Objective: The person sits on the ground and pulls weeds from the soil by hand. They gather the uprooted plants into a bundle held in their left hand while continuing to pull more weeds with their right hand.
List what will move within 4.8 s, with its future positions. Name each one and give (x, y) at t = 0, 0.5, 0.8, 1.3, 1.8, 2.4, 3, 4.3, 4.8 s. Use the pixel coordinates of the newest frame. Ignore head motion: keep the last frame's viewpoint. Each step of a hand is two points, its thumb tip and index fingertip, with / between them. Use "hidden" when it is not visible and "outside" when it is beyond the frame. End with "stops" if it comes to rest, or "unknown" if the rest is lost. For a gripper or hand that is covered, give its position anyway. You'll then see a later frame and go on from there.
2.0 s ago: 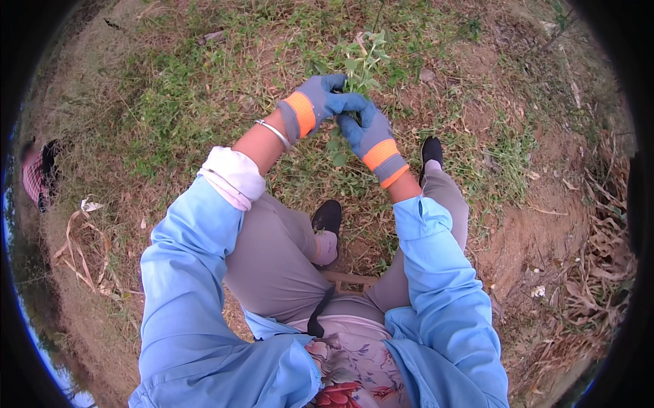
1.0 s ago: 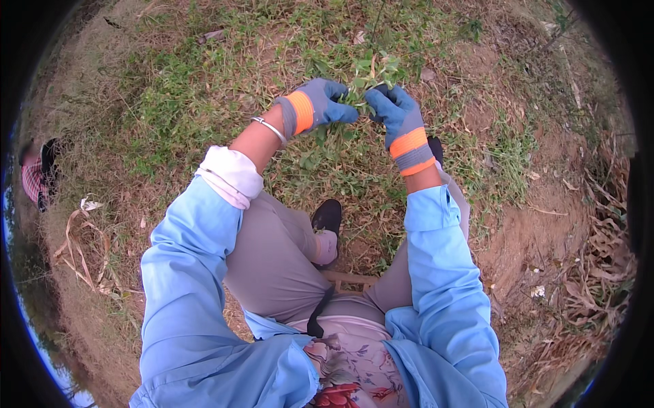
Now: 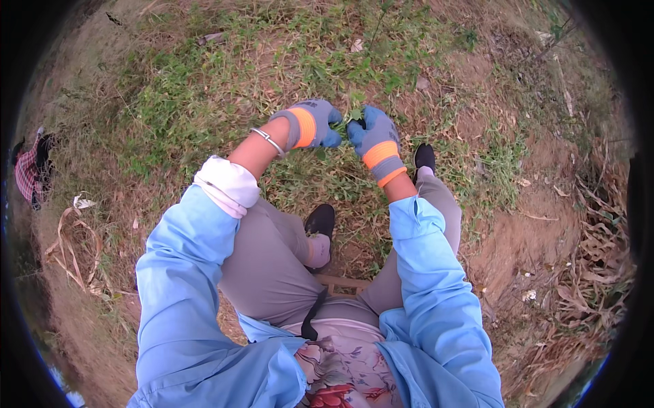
bundle of leafy green weeds: (354, 110) (374, 124) (393, 144) (416, 175) (383, 130) (391, 91) (360, 144) stops
left hand: (336, 139)/(334, 127) (349, 148)/(345, 132) (356, 171)/(356, 162) (366, 198)/(379, 168) (350, 151)/(348, 138) (360, 140)/(345, 101) (248, 126)/(255, 116) (265, 183)/(262, 184) (264, 188)/(266, 180)
right hand: (353, 123)/(359, 118) (377, 118)/(375, 113) (392, 132)/(390, 128) (395, 152)/(385, 149) (368, 166)/(364, 144) (391, 144)/(386, 127) (352, 149)/(353, 146) (350, 156)/(351, 151) (350, 157)/(352, 146)

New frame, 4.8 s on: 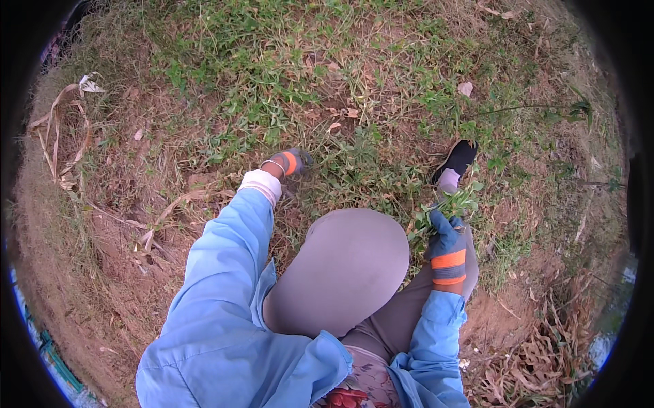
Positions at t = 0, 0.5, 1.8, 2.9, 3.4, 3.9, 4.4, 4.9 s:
bundle of leafy green weeds: (452, 207) (454, 208) (460, 212) (464, 211) (462, 211) (462, 215) (464, 221) (459, 216)
long-stemmed branching weed: hidden hidden (287, 65) (287, 65) (287, 65) (287, 65) (300, 67) (297, 87)
left hand: (305, 169)/(309, 160) (309, 90)/(312, 87) (301, 67)/(293, 79) (295, 87)/(293, 79) (293, 82)/(290, 78) (293, 66)/(289, 76) (286, 71)/(290, 76) (305, 103)/(305, 107)
right hand: (436, 216)/(440, 203) (441, 218)/(438, 211) (446, 222)/(447, 212) (448, 226)/(451, 215) (447, 225)/(445, 217) (445, 228)/(444, 219) (446, 231)/(445, 223) (442, 227)/(439, 218)

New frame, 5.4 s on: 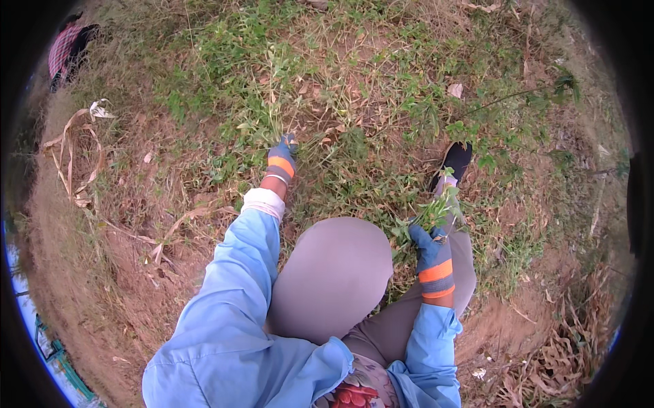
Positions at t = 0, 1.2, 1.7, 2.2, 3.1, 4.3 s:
bundle of leafy green weeds: (433, 215) (459, 216) (507, 200) (497, 177) (467, 167) (495, 181)
long-stemmed branching weed: (276, 126) (99, 230) (114, 312) (543, 252) (541, 245) (520, 237)
left hand: (284, 134)/(290, 133) (169, 160)/(186, 152) (267, 105)/(302, 102) (437, 138)/(447, 136) (451, 152)/(454, 153) (439, 196)/(431, 177)
right hand: (416, 229)/(421, 215) (432, 227)/(439, 214) (468, 222)/(465, 197) (457, 201)/(465, 172) (439, 188)/(445, 168) (463, 193)/(461, 174)

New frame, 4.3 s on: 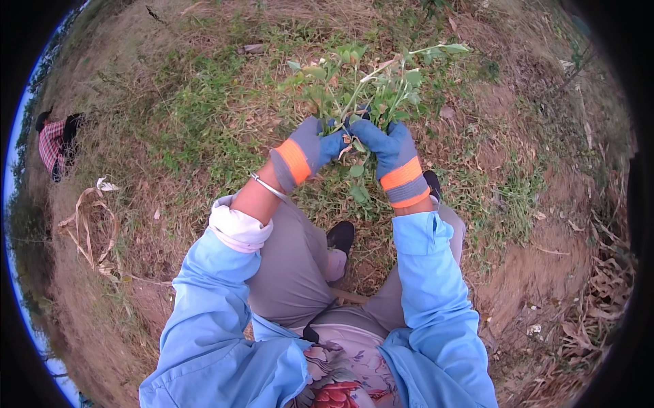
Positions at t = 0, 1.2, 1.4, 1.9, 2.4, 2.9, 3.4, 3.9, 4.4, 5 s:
bundle of leafy green weeds: (386, 105) (396, 107) (386, 110) (377, 113) (402, 112) (421, 112) (419, 107) (354, 114) (349, 114) (385, 110)
long-stemmed branching weed: (337, 100) (315, 93) (315, 96) (317, 99) (281, 86) (264, 86) (245, 84) (286, 83) (299, 85) (313, 85)
left hand: (350, 138)/(345, 132) (335, 106)/(344, 109) (337, 114)/(341, 112) (341, 117)/(343, 117) (294, 96)/(304, 94) (273, 90)/(280, 94) (258, 87)/(264, 87) (297, 90)/(305, 95) (319, 98)/(322, 101) (341, 109)/(339, 93)
right hand: (359, 124)/(359, 115) (369, 130)/(369, 116) (360, 131)/(358, 119) (350, 133)/(349, 124) (369, 136)/(373, 130) (399, 119)/(402, 125) (391, 120)/(397, 119) (326, 138)/(332, 128) (323, 138)/(330, 123) (354, 126)/(360, 117)

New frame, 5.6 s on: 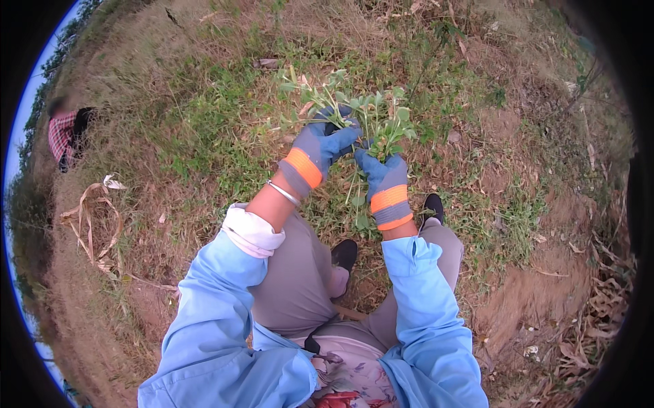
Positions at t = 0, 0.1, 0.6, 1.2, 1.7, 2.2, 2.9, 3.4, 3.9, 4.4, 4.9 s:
bundle of leafy green weeds: (386, 133) (388, 133) (417, 138) (433, 130) (389, 126) (414, 125) (413, 125) (392, 127) (415, 130) (436, 128) (423, 128)
long-stemmed branching weed: (329, 102) (327, 100) (330, 100) (323, 97) (355, 112) (371, 103) (378, 108) (367, 104) (337, 101) (330, 93) (389, 107)
left hand: (354, 131)/(350, 113) (354, 131)/(350, 113) (346, 127)/(339, 106) (345, 132)/(339, 104) (367, 164)/(367, 142) (375, 170)/(377, 129) (379, 158)/(382, 132) (370, 138)/(368, 136) (363, 131)/(362, 132) (357, 129)/(353, 127) (376, 167)/(366, 161)
right hand: (362, 151)/(368, 144) (363, 151)/(369, 145) (391, 144)/(399, 140) (399, 140)/(408, 129) (364, 150)/(382, 125) (388, 139)/(395, 129) (390, 141)/(394, 133) (373, 152)/(373, 140) (386, 151)/(381, 141) (410, 144)/(407, 136) (392, 144)/(393, 135)

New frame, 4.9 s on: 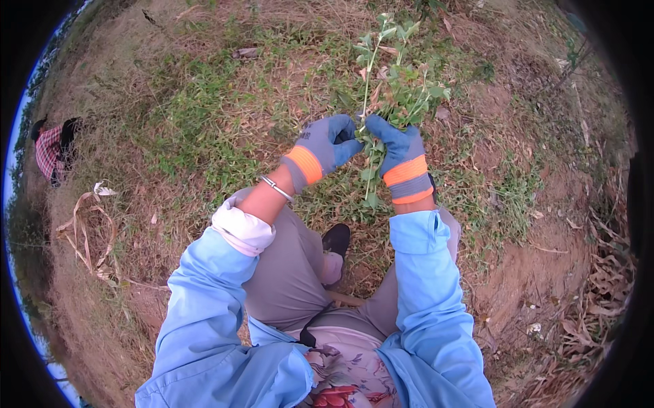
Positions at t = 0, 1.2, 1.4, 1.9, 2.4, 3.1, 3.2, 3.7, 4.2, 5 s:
bundle of leafy green weeds: (406, 103) (365, 110) (387, 109) (409, 113) (397, 106) (401, 105) (389, 104) (382, 102) (399, 106) (370, 106)
long-stemmed branching weed: (368, 84) (330, 71) (314, 67) (301, 71) (317, 68) (318, 71) (333, 75) (347, 87) (329, 88) (321, 80)
left hand: (359, 147)/(349, 142) (325, 98)/(327, 97) (326, 96)/(326, 99) (315, 94)/(316, 95) (324, 98)/(321, 102) (322, 102)/(318, 106) (332, 108)/(327, 112) (348, 130)/(344, 130) (345, 122)/(340, 124) (337, 111)/(334, 112)
right hand: (373, 121)/(375, 112) (348, 142)/(347, 131) (357, 135)/(361, 124) (375, 131)/(376, 125) (371, 127)/(376, 122) (372, 123)/(380, 118) (365, 125)/(373, 117) (359, 124)/(360, 112) (371, 139)/(365, 124) (349, 132)/(351, 120)

